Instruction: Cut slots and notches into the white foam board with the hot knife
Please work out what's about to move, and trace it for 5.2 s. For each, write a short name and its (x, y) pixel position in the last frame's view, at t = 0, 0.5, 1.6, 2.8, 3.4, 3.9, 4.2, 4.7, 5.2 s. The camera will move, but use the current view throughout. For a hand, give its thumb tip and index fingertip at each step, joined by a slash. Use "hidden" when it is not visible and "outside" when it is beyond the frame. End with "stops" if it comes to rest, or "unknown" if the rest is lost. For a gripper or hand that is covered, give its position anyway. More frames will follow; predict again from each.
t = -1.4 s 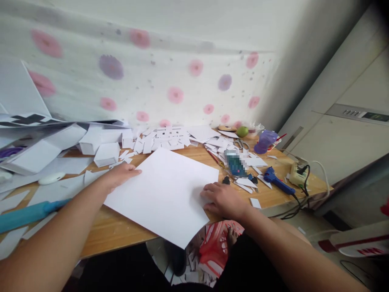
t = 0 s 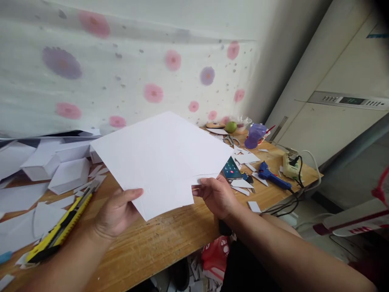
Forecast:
large white foam board: (163, 161) (164, 162) (162, 152) (161, 161) (158, 160) (154, 156) (157, 160) (164, 161) (161, 163)
left hand: (145, 187)/(144, 163) (147, 192)/(152, 174) (149, 197)/(152, 172) (149, 200)/(156, 174) (147, 200)/(155, 176) (144, 194)/(146, 173) (145, 193)/(145, 173) (147, 196)/(152, 179) (147, 200)/(151, 179)
right hand: (198, 181)/(198, 177) (192, 187)/(191, 181) (195, 190)/(194, 194) (190, 189)/(193, 171) (191, 192)/(192, 178) (204, 184)/(205, 183) (206, 187)/(206, 188) (196, 195)/(199, 205) (196, 194)/(195, 192)

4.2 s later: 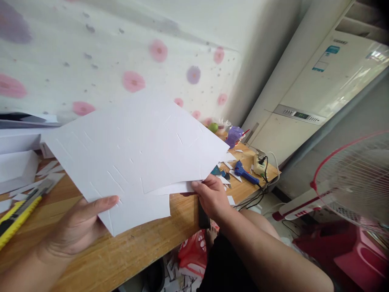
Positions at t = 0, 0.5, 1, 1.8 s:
left hand: (121, 191)/(122, 170) (124, 194)/(130, 176) (124, 198)/(130, 177) (120, 203)/(132, 177)
right hand: (189, 183)/(189, 185) (180, 191)/(181, 202) (179, 191)/(178, 189) (180, 190)/(175, 186)

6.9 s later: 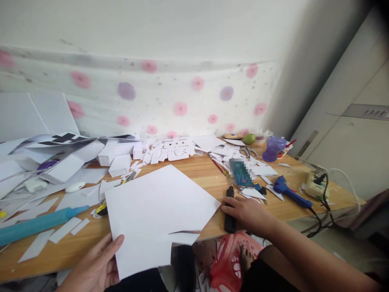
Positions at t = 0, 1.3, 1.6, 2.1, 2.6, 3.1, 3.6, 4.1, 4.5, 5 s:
black utility knife: (230, 210) (240, 195) (216, 187) (210, 201) (211, 204) (210, 206) (210, 207) (207, 211) (208, 216) (214, 213)
right hand: (236, 213)/(224, 212) (225, 193)/(233, 187) (211, 187)/(211, 178) (194, 200)/(195, 192) (196, 202)/(195, 195) (195, 203)/(194, 196) (192, 203)/(193, 198) (192, 204)/(192, 201) (193, 208)/(192, 204) (195, 208)/(195, 204)

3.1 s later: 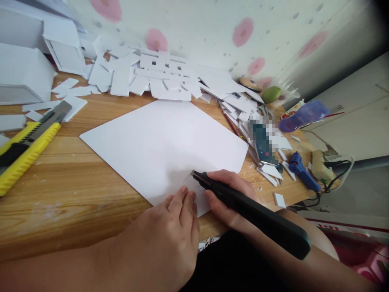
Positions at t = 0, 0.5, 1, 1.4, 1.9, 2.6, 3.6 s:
black utility knife: (249, 211) (248, 214) (247, 225) (250, 237) (261, 232) (293, 210) (220, 187)
left hand: (189, 231)/(198, 209) (186, 225)/(198, 207) (187, 221)/(197, 204) (187, 218)/(196, 204) (191, 231)/(197, 211) (197, 257)/(200, 236) (191, 245)/(186, 241)
right hand: (208, 190)/(209, 181) (201, 190)/(206, 185) (204, 196)/(209, 194) (206, 202)/(209, 201) (210, 202)/(214, 198) (224, 190)/(226, 184) (174, 184)/(173, 172)

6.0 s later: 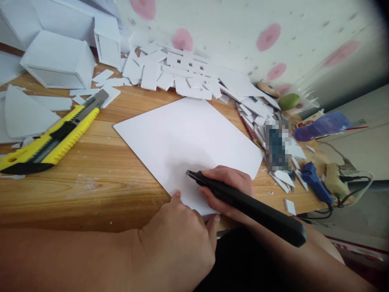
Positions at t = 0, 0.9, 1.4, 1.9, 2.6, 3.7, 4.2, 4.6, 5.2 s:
black utility knife: (245, 204) (256, 215) (265, 220) (266, 212) (241, 176) (240, 188) (248, 196) (255, 201) (264, 212)
left hand: (200, 236)/(214, 217) (197, 235)/(211, 221) (193, 230)/(204, 224) (194, 232)/(211, 218) (206, 234)/(205, 221) (206, 237)/(217, 217) (205, 237)/(217, 215) (205, 233)/(218, 217) (205, 231)/(216, 216)
right hand: (203, 189)/(202, 177) (210, 199)/(210, 187) (215, 202)/(216, 191) (219, 199)/(220, 190) (200, 171)/(198, 159) (202, 178)/(201, 169) (208, 185)/(206, 175) (214, 188)/(213, 178) (219, 193)/(219, 187)

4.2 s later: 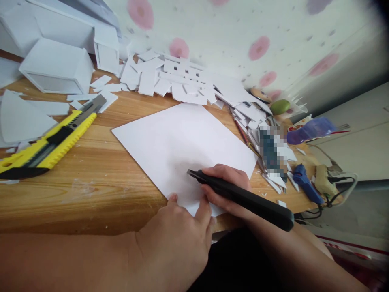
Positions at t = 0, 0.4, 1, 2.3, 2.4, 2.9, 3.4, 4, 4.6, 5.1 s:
black utility knife: (241, 197) (247, 202) (256, 212) (236, 146) (231, 137) (215, 138) (213, 137) (213, 136) (210, 134) (209, 134)
left hand: (201, 240)/(213, 217) (200, 235)/(213, 219) (201, 234)/(212, 219) (199, 229)/(215, 207) (196, 228)/(211, 206) (195, 231)/(209, 207) (198, 233)/(209, 208) stops
right hand: (204, 187)/(201, 178) (209, 190)/(208, 181) (214, 196)/(214, 189) (214, 149)/(209, 146) (208, 139)/(208, 146) (186, 146)/(195, 152) (184, 147)/(193, 151) stops

